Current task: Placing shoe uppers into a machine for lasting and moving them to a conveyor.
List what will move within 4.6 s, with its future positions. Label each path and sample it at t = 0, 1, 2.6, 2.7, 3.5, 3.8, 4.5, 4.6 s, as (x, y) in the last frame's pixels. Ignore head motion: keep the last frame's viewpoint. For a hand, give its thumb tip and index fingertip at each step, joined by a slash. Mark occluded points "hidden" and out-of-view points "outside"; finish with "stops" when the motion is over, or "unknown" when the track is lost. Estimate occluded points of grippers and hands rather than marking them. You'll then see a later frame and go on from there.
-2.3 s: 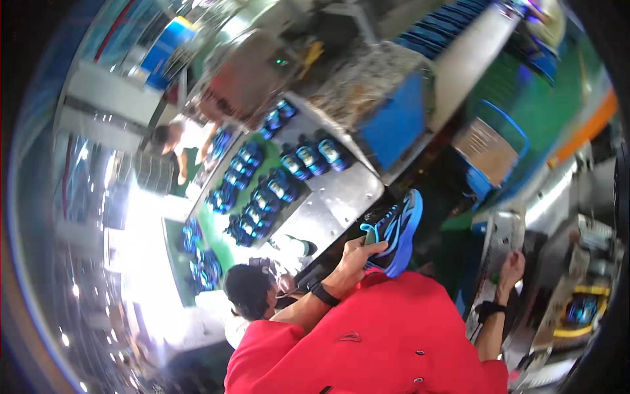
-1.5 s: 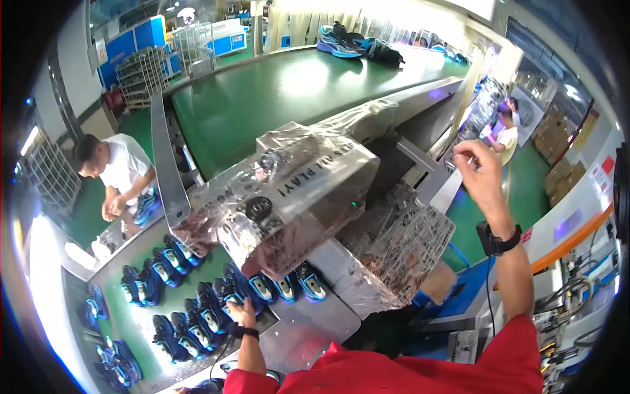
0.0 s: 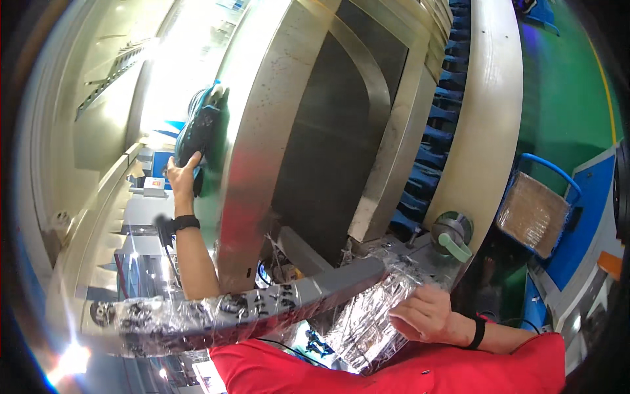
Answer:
black and blue sneaker: (197, 136) (290, 372) hidden hidden hidden hidden hidden hidden
left hand: (193, 154)/(169, 158) (253, 350)/(243, 339) outside outside unknown
right hand: (394, 316)/(395, 311) (367, 379)/(354, 342) unknown

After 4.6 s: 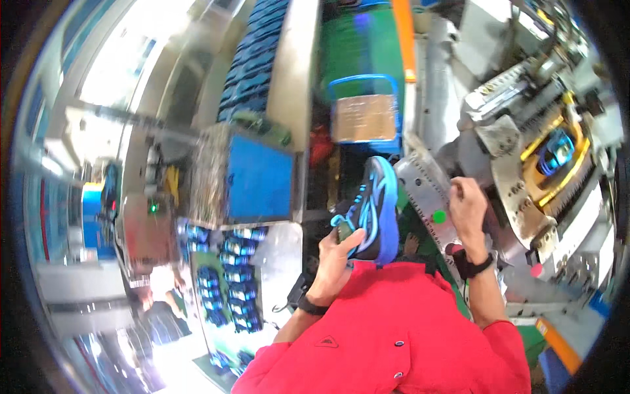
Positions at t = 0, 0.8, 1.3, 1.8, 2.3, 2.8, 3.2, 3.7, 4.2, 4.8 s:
black and blue sneaker: (371, 212) (235, 283) (207, 265) (198, 250) hidden hidden hidden hidden hidden hidden
black and blue sneaker: hidden hidden (112, 207) (106, 198) (100, 210) (231, 192) (506, 228) (559, 310) (587, 194) (552, 155)
black and blue sneaker: hidden hidden hidden hidden hidden hidden (583, 230) (566, 150) (556, 193) (368, 187)
left hand: (362, 235)/(362, 223) (245, 283)/(249, 282) (214, 263)/(218, 266) (214, 242)/(216, 244) (194, 261)/(205, 244) (210, 195)/(249, 194) (482, 249)/(491, 190) (560, 173)/(551, 142) (526, 195)/(525, 188) (336, 219)/(342, 212)
right hand: (456, 187)/(458, 182) (312, 109)/(308, 104) (106, 186)/(104, 174) (104, 195)/(102, 182) (102, 198)/(95, 188) (227, 181)/(191, 155) (493, 259)/(527, 241) (550, 332)/(564, 333) (597, 190)/(602, 193) (522, 166)/(527, 157)

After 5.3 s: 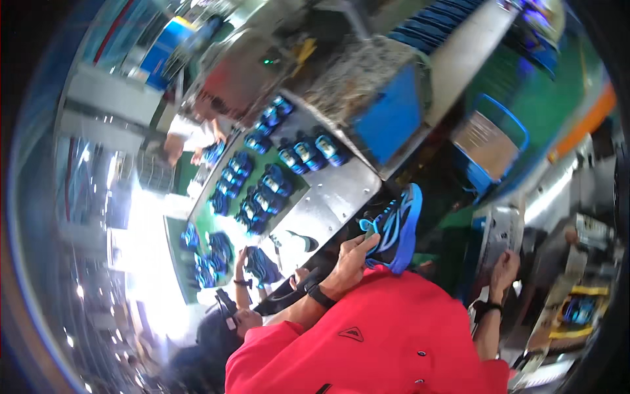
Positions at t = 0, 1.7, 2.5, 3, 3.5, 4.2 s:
black and blue sneaker: (392, 229) (262, 169) hidden hidden hidden hidden
black and blue sneaker: hidden outside (318, 9) (543, 250) outside (574, 328)
black and blue sneaker: hidden hidden hidden hidden (583, 324) (591, 309)
left hand: (375, 234)/(383, 235) (290, 161)/(281, 164) (274, 69)/(338, 62) (531, 262)/(545, 247) (570, 317)/(581, 289) (560, 284)/(560, 278)
right hand: (505, 256)/(508, 252) (225, 4)/outside outside (525, 307)/(560, 298) outside unknown

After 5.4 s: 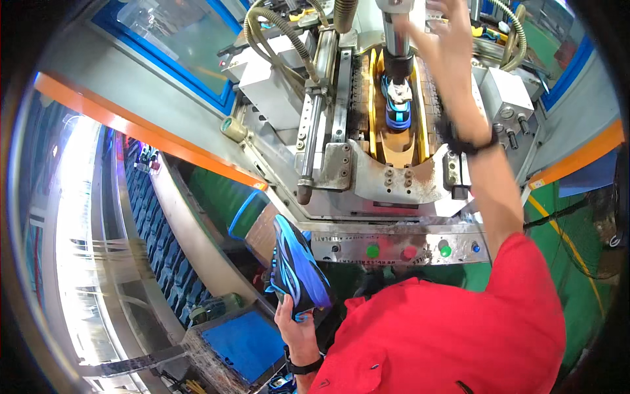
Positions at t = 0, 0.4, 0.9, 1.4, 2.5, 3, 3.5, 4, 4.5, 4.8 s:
black and blue sneaker: (296, 268) (304, 284) (302, 375) outside hidden hidden hidden hidden hidden hidden
left hand: (284, 298)/(285, 294) (295, 307)/(295, 300) (324, 360)/(321, 351) outside outside outside outside/(242, 388) outside/(161, 391) outside/(162, 383) outside/(166, 386)
right hand: (399, 24)/(413, 9) outside unknown

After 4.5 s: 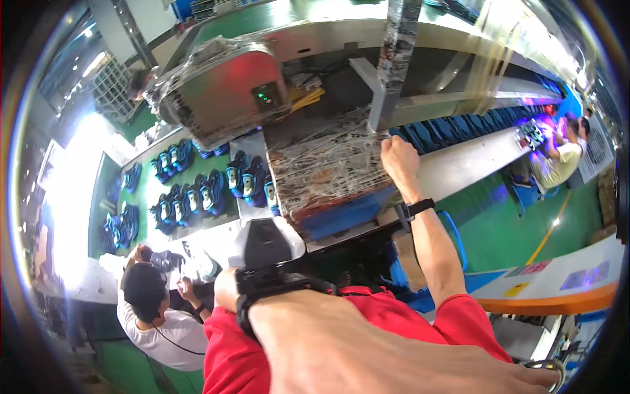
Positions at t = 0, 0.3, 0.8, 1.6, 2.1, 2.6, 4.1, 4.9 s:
black and blue sneaker: hidden outside outside outside outside outside (222, 16) outside
left hand: outside outside (243, 311)/(280, 235) (241, 266)/(219, 263) (244, 260)/(223, 259) (270, 233)/(262, 223) (236, 18)/(213, 6) (227, 9)/outside
right hand: (386, 139)/(393, 147) (379, 141)/(386, 149) (381, 141)/(389, 149) (378, 140)/(387, 147) (374, 146)/(382, 152) (378, 147)/(385, 153) (375, 159)/(386, 151) (365, 152)/(376, 148)

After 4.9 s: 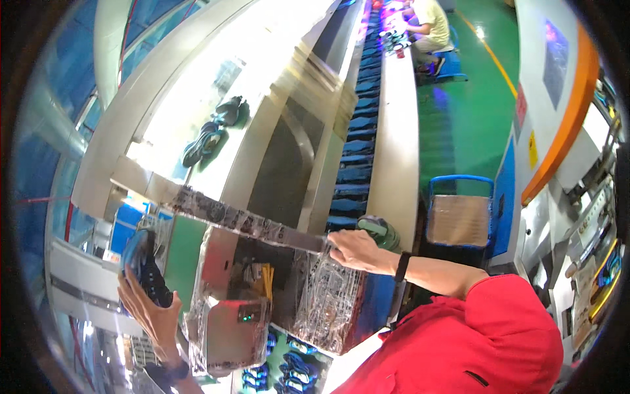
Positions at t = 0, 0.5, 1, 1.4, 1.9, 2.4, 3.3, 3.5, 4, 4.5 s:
black and blue sneaker: (146, 271) (316, 302) (309, 288) (302, 278) (544, 339) hidden (603, 274) (608, 267) (608, 267) hidden
black and blue sneaker: hidden hidden hidden hidden hidden hidden (538, 300) (479, 314) (426, 372) (296, 364)
left hand: (167, 297)/(125, 268) (300, 315)/(307, 300) (330, 320)/(323, 306) (319, 322)/(316, 306) (528, 348)/(535, 323) (606, 275)/(604, 250) (504, 332)/(506, 309) (450, 349)/(452, 334) (418, 384)/(419, 375) (303, 372)/(305, 371)
right hand: (334, 252)/(336, 240) (358, 333)/(333, 297) (337, 304)/(314, 268) (328, 290)/(321, 271) (535, 372)/(565, 341) unknown

